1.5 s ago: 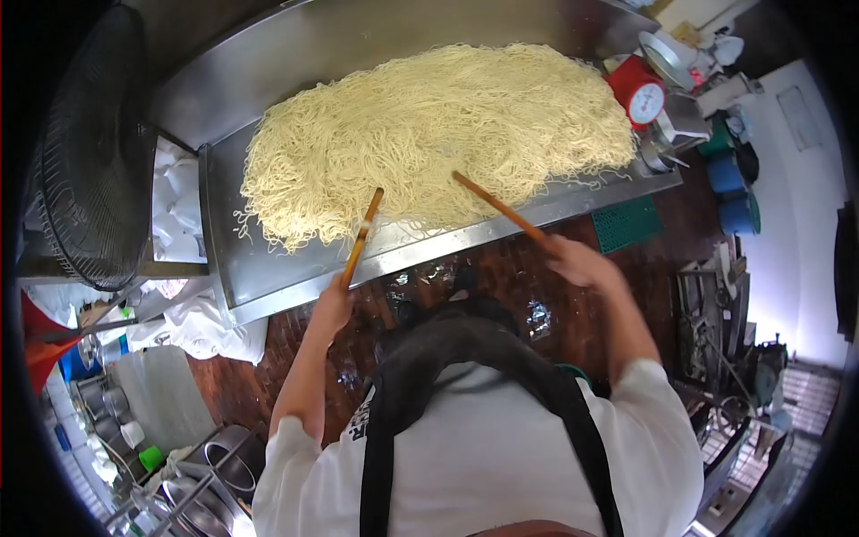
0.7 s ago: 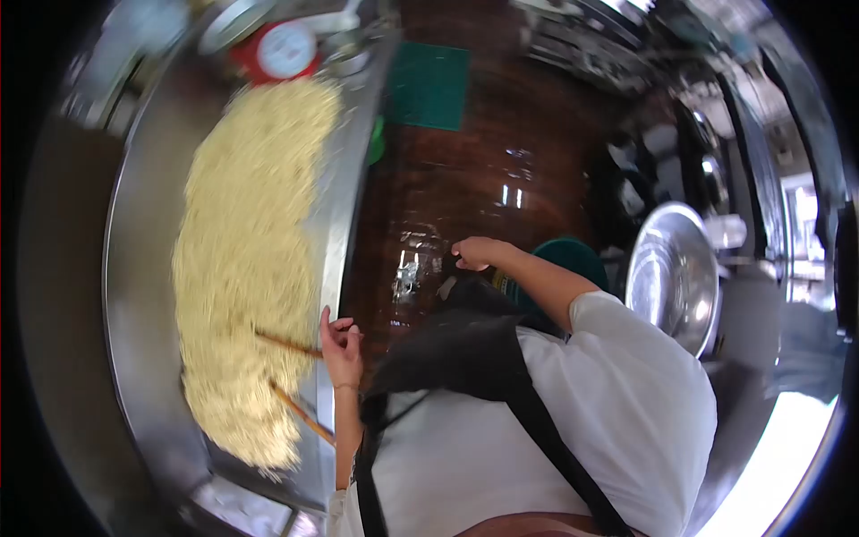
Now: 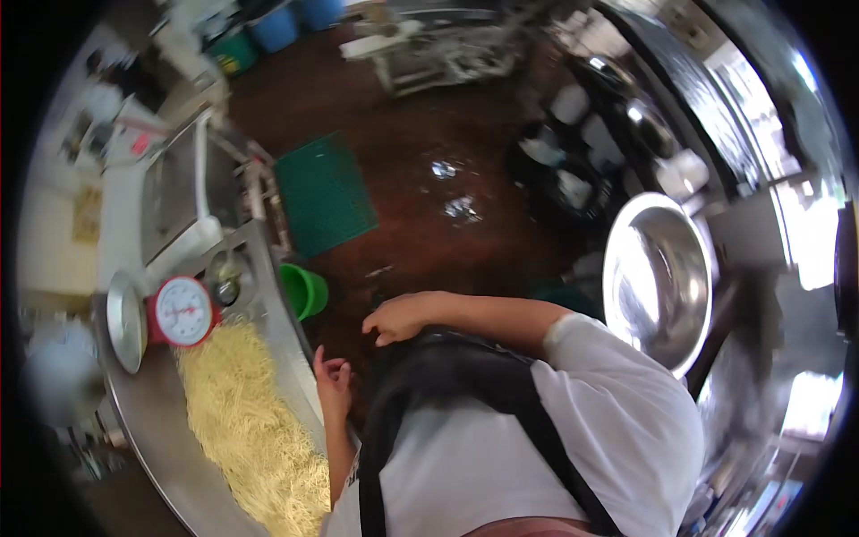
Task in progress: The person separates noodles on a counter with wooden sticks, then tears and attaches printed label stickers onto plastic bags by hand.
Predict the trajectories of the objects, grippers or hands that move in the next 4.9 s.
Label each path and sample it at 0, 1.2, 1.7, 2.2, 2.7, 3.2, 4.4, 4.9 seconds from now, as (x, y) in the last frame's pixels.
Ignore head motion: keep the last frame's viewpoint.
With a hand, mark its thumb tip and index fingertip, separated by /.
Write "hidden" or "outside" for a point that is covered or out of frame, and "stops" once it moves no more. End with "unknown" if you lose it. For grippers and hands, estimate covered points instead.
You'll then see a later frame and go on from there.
bundle of white plastic bags: hidden (104, 103) (104, 103) (104, 103) (104, 103) (104, 103) (112, 92) (139, 142)
left hand: (346, 365)/(321, 347) (186, 68)/(189, 67) (168, 110)/(159, 118) (168, 108)/(158, 124) (164, 106)/(153, 123) (172, 113)/(160, 133) (156, 112)/(142, 134) (157, 150)/(142, 181)
right hand: (382, 344)/(367, 329) (241, 94)/(236, 97) (184, 101)/(181, 105) (123, 132)/(121, 129) (109, 128)/(107, 128) (82, 115)/(77, 114) (96, 94)/(93, 95) (127, 125)/(120, 133)

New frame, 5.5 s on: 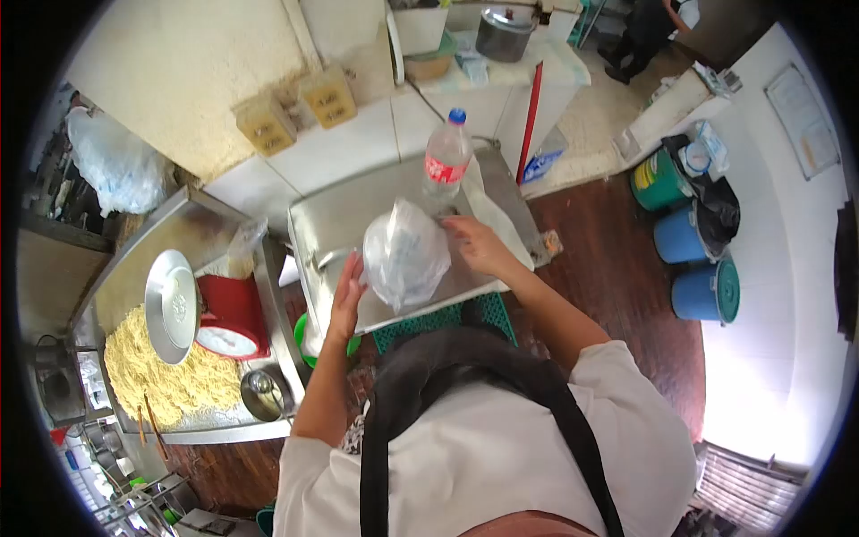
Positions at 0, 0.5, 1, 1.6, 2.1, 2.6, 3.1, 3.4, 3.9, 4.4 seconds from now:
strip of blue-and-white printed labels: (471, 64) (464, 56) (510, 80) (537, 135) (494, 162) (423, 257) (360, 302) (367, 316) (398, 331) (377, 337)
red rubber band: hidden hidden hidden hidden hidden hidden (328, 296) (328, 311) (372, 311) (375, 322)
left hand: (355, 280)/(352, 255) (383, 321)/(354, 311) (440, 282)/(437, 269) (510, 469)/(518, 434) (481, 536)/(499, 511) (396, 298)/(388, 251) (343, 321)/(338, 267) (355, 349)/(343, 278) (393, 332)/(388, 298) (383, 325)/(394, 314)
right hand: (456, 238)/(448, 216) (465, 67)/(475, 52) (519, 78)/(512, 78) (555, 147)/(542, 136) (516, 172)/(504, 156) (454, 292)/(444, 256) (575, 529)/outside (569, 507)/outside (388, 313)/(384, 301) (398, 298)/(393, 293)

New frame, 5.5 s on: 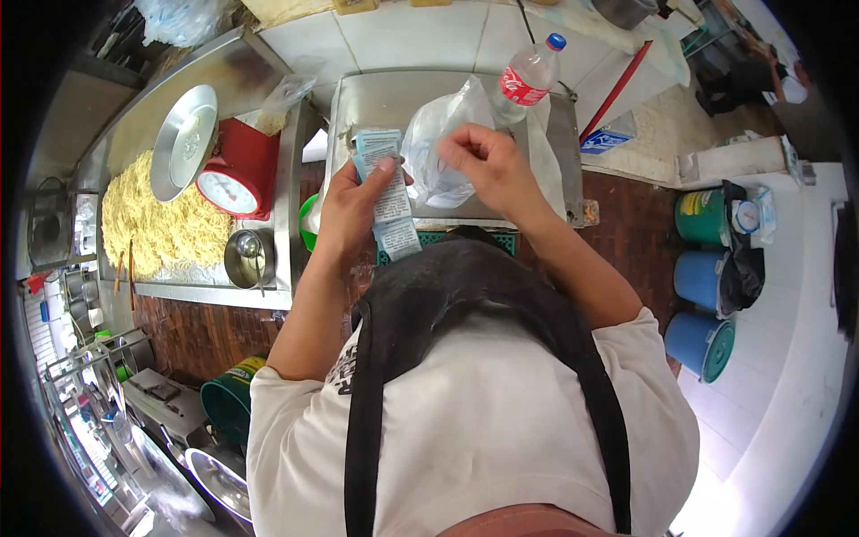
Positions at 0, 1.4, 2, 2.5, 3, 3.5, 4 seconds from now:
strip of blue-and-white printed labels: (385, 192) (405, 174) (387, 181) (412, 200) (436, 188) (440, 172) (427, 194)
red rubber band: (416, 164) (434, 159) (427, 163) hidden hidden hidden (384, 142)
left hand: (393, 162)/(398, 159) (413, 159)/(421, 147) (386, 170)/(415, 175) (418, 194)/(441, 189) (441, 173)/(440, 144) (431, 185)/(410, 126) (401, 187)/(381, 103)
right hand: (438, 152)/(442, 150) (452, 152)/(442, 143) (449, 164)/(435, 151) (436, 168)/(414, 151) (432, 164)/(429, 132) (434, 154)/(427, 135) (422, 193)/(407, 172)

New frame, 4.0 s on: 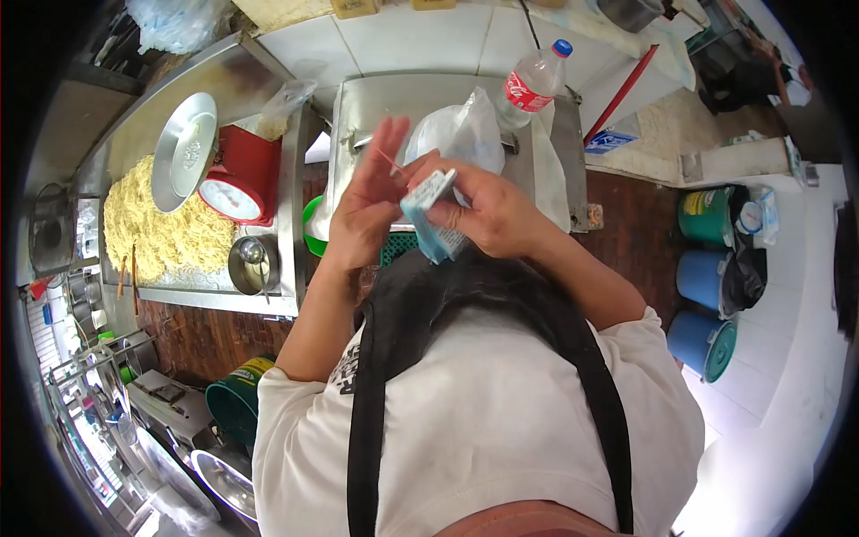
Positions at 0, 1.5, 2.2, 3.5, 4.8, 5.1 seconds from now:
strip of blue-and-white printed labels: (434, 215) (412, 202) (431, 184) (614, 21) (433, 186) (439, 181)
left hand: (406, 206)/(384, 118) (398, 184)/(410, 173) (405, 165)/(418, 154) (460, 187)/(457, 172) (418, 173)/(424, 177) (427, 172)/(428, 159)
right hand: (428, 214)/(413, 192) (407, 176)/(402, 150) (441, 182)/(441, 167) (616, 15)/(620, 19) (433, 171)/(444, 135) (510, 143)/(512, 117)

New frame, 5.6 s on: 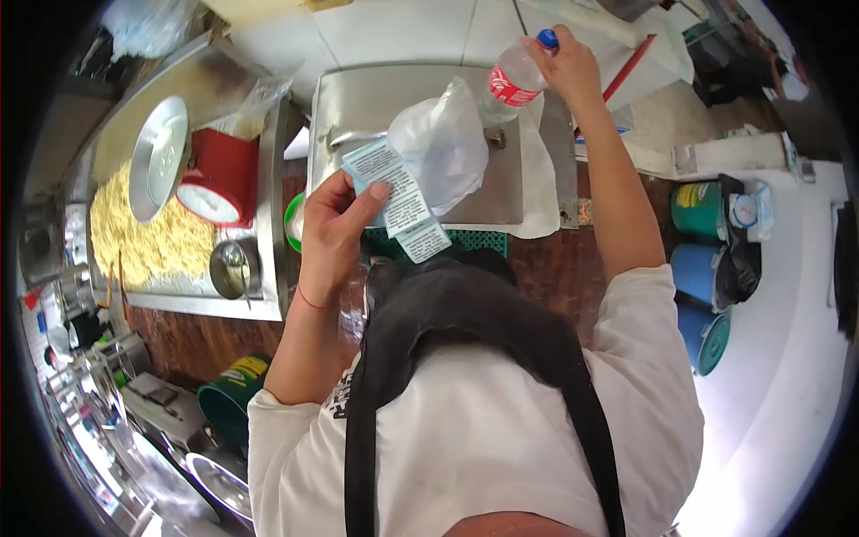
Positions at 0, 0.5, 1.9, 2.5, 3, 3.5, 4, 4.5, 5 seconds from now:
strip of blue-and-white printed labels: (396, 199) (401, 219) (448, 247) (427, 256) (452, 224) (437, 243) (424, 263) (423, 277) (418, 270)
left hand: (382, 185)/(386, 173) (386, 200)/(393, 196) (417, 217)/(415, 200) (421, 216)/(420, 169) (438, 250)/(454, 210) (428, 249)/(424, 207) (429, 219)/(425, 226) (443, 253)/(435, 235) (428, 251)/(426, 236)
right hand: (522, 42)/(548, 44) (526, 63)/(546, 43) (456, 226)/(448, 176) (438, 253)/(442, 171) (462, 224)/(474, 170) (463, 213)/(463, 160) (442, 236)/(464, 170) (445, 245)/(449, 226) (458, 231)/(460, 228)

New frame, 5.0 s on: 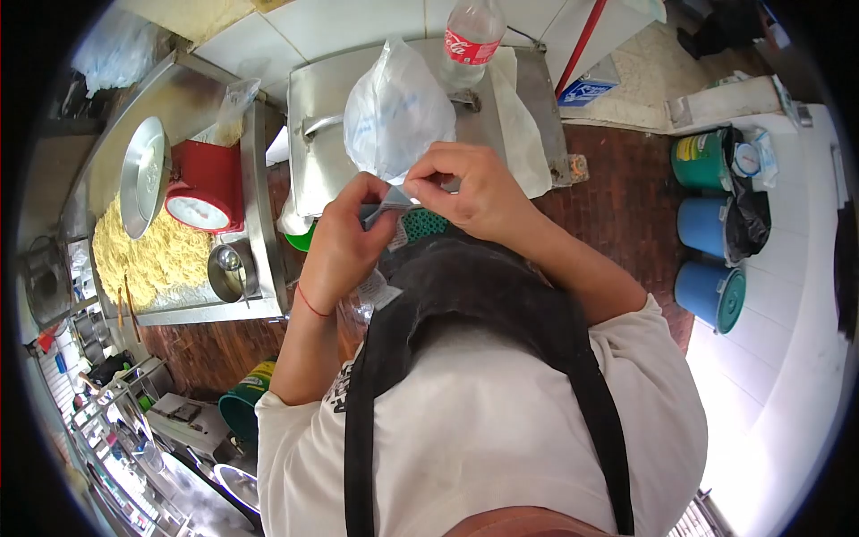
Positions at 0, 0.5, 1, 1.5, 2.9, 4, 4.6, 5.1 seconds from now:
strip of blue-and-white printed labels: (381, 235) (349, 151) (357, 146) (352, 147) (280, 67) outside (402, 58) (392, 90)
clear plastic bag: hidden (405, 87) (408, 101) (410, 103) (424, 70) (528, 37) (454, 64) (454, 62)
left hand: (391, 215)/(389, 199) (377, 89)/(358, 71) (403, 73)/(376, 70) (397, 73)/(372, 69) outside outside (399, 72)/(391, 72) (434, 88)/(438, 81)
right hand: (415, 187)/(418, 183) (457, 96)/(457, 84) (410, 83)/(438, 60) (432, 65)/(442, 51) (505, 2)/(489, 1) (492, 35)/(496, 21) (505, 54)/(510, 50) (471, 79)/(472, 44)

